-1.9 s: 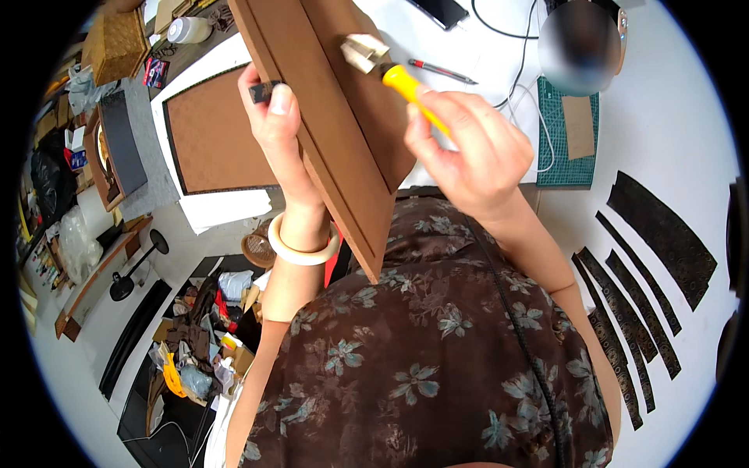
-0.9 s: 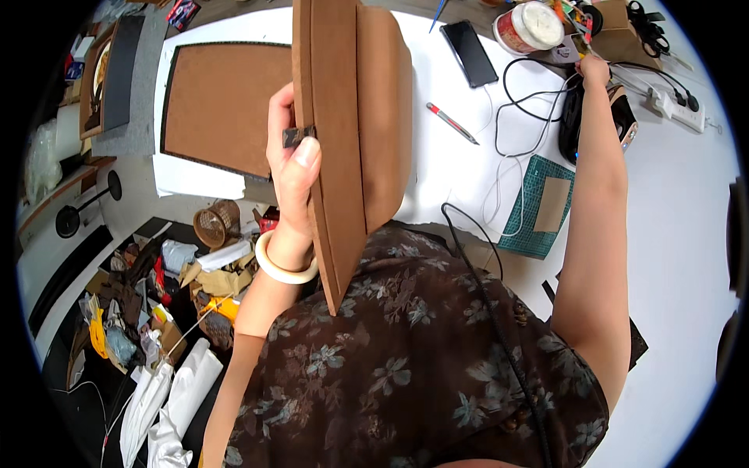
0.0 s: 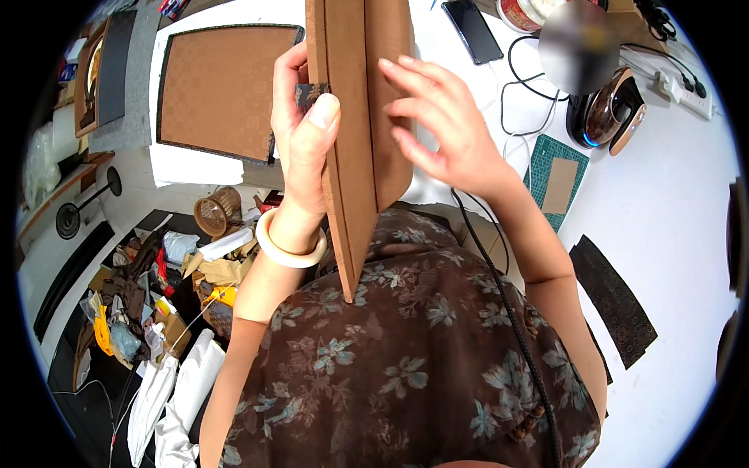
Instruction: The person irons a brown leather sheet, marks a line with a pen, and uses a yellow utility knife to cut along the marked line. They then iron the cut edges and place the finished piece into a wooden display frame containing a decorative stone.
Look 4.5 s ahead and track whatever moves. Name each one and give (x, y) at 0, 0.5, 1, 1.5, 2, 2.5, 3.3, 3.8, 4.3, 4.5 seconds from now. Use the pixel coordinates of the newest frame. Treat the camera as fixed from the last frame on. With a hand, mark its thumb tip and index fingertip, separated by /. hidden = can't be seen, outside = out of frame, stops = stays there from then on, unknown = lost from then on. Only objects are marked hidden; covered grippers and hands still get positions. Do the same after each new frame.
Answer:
brown leather panel with raised pocket: (357, 117) (357, 102) (360, 110) (353, 116) (351, 114) (344, 118) (351, 120) (343, 126) (327, 110) (304, 113)
left hand: (323, 98)/(325, 48) (319, 105)/(318, 54) (314, 101)/(317, 55) (294, 103)/(308, 65) (277, 110)/(298, 66) (276, 102)/(336, 73) (286, 103)/(329, 88) (268, 102)/(324, 80) (261, 121)/(268, 88) (235, 148)/(232, 112)
right hand: (407, 131)/(414, 130) (405, 176)/(407, 170) (386, 172)/(393, 166) (396, 206)/(397, 197) (405, 203)/(413, 191) (367, 143)/(405, 73) (374, 135)/(406, 79) (390, 142)/(404, 88) (414, 107)/(422, 86) (435, 105)/(441, 94)

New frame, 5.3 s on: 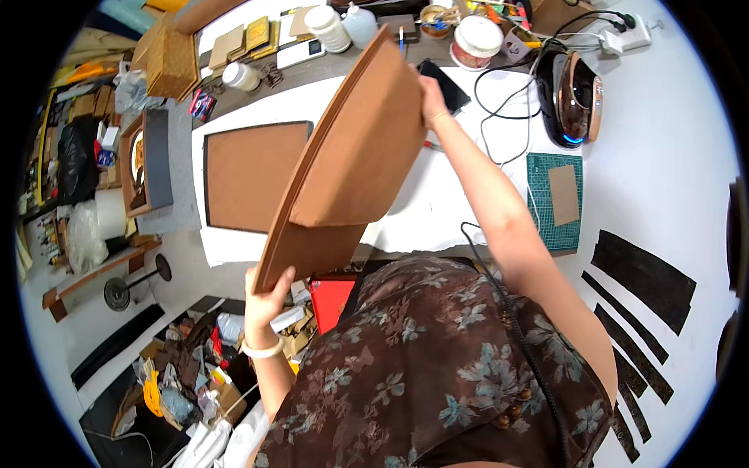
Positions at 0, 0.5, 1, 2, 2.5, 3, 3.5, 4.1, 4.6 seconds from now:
brown leather panel with raised pocket: (349, 158) (358, 168) (361, 164) (352, 178) (353, 186) (351, 186) (353, 187) stops
black and copper cordless iron: (577, 97) (577, 97) (572, 96) (421, 125) (410, 126) (410, 124) (414, 128) (412, 119) (415, 109)
left hand: (291, 271)/(288, 268) (332, 282)/(331, 269) (340, 256)/(335, 226) (342, 253)/(332, 190) (345, 254)/(336, 190) stops
right hand: (412, 65)/(394, 80) (372, 71)/(363, 81) (592, 91)/(612, 97) (415, 84)/(432, 54) (394, 87)/(415, 50) (392, 84)/(420, 49) (400, 89)/(426, 53) (400, 77)/(425, 46) (403, 63)/(431, 34)

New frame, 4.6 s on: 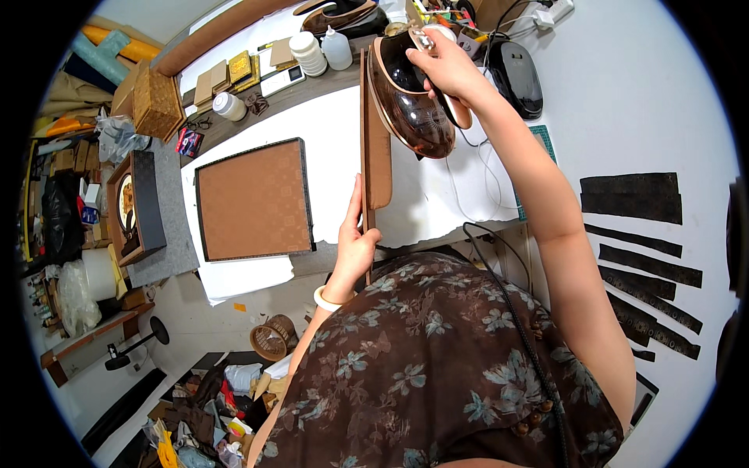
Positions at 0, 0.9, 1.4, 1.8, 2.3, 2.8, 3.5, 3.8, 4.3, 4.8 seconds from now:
brown leather panel with raised pocket: (376, 166) (377, 166) (375, 171) (372, 170) (372, 173) (364, 180) (370, 166) (362, 175) hidden hidden
black and copper cordless iron: (417, 94) (417, 94) (414, 116) (413, 121) (413, 125) (411, 164) (431, 133) (400, 149) (397, 151) (394, 153)
right hand: (407, 54)/(420, 34) (406, 53)/(420, 33) (408, 77)/(419, 57) (402, 83)/(413, 62) (402, 86)/(412, 61) (405, 135)/(411, 109) (442, 170)/(424, 137) (414, 182)/(408, 149) (417, 180)/(409, 149) (413, 179)/(401, 149)

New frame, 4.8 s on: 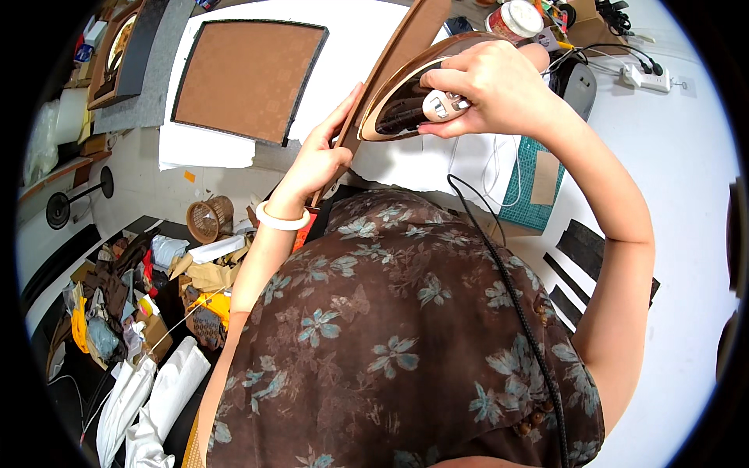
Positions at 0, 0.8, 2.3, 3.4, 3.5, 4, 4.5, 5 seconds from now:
brown leather panel with raised pocket: hidden hidden (378, 90) (400, 70) (402, 68) (399, 80) (409, 80) (402, 79)
black and copper cordless iron: (431, 87) (426, 86) (453, 42) (525, 33) (520, 35) (485, 53) (491, 52) (481, 55)
right hand: (434, 126)/(441, 87) (434, 126)/(438, 87) (459, 74)/(462, 41) (522, 0)/(537, 9) (523, 2)/(537, 15) outside/(498, 1) outside/(502, 0) (502, 3)/(504, 14)

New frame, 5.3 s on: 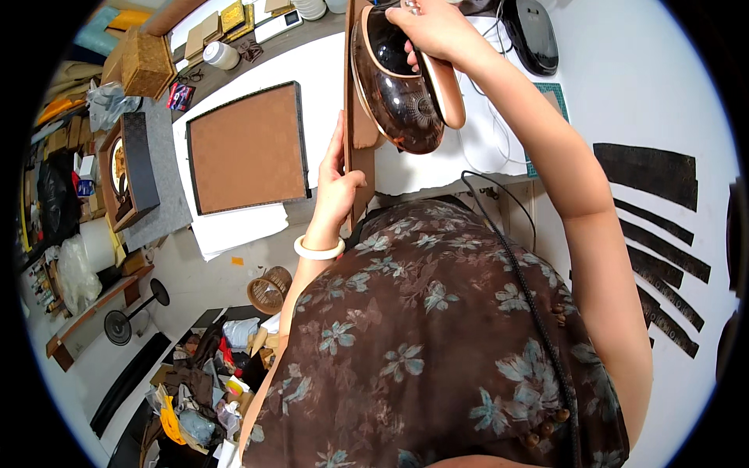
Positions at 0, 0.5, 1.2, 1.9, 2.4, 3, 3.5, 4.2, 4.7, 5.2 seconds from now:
brown leather panel with raised pocket: (357, 123) (359, 113) (360, 114) (354, 116) (352, 103) (348, 110) (353, 122) (352, 130) (355, 140) (358, 144)
black and copper cordless iron: (404, 80) (408, 136) (413, 145) (432, 100) (412, 112) (426, 94) (355, 62) (341, 85) (348, 100) (339, 103)
left hand: (358, 180)/(344, 113) (360, 177)/(349, 106) (362, 177)/(350, 108) (347, 176)/(337, 110) (353, 177)/(338, 108) (344, 176)/(339, 128) (307, 134)/(311, 110) (328, 138)/(331, 108) (328, 146)/(329, 113) (332, 150)/(331, 117)
right hand: (396, 8)/(410, 16) (408, 71)/(417, 68) (409, 93)/(420, 82) (442, 121)/(440, 83) (416, 156)/(401, 128) (431, 120)/(423, 90) (388, 87)/(351, 42) (355, 106)/(334, 61) (346, 99)/(328, 57) (319, 87)/(320, 44)

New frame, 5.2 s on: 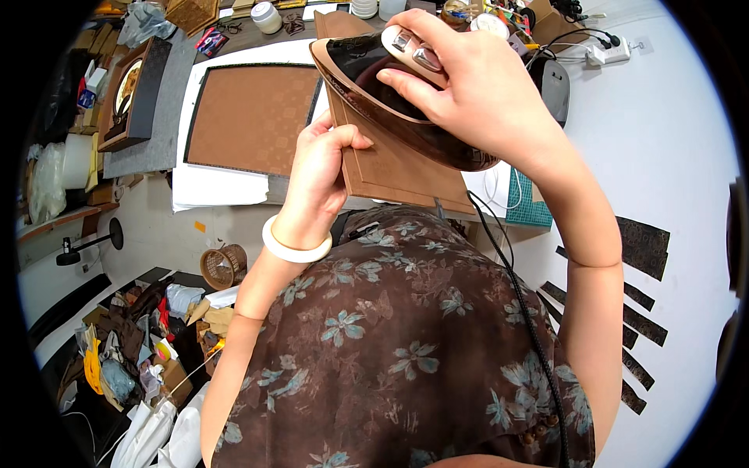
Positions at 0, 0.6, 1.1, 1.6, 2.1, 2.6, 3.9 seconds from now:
brown leather panel with raised pocket: (389, 143) (384, 141) (371, 107) (320, 85) (345, 64) (412, 74) (391, 134)
black and copper cordless iron: (404, 94) (409, 95) (464, 87) (587, 92) (528, 113) hidden (543, 124)
left hand: (363, 138)/(372, 108) (360, 145)/(368, 111) (336, 160)/(342, 115) (210, 196)/(225, 152) (231, 187)/(248, 139) (308, 163)/(320, 131) (354, 127)/(336, 135)
right hand: (393, 72)/(411, 35) (414, 74)/(420, 33) (478, 63)/(497, 35) (608, 102)/(620, 90) (544, 92)/(544, 69) (506, 55)/(493, 88) (561, 143)/(580, 122)

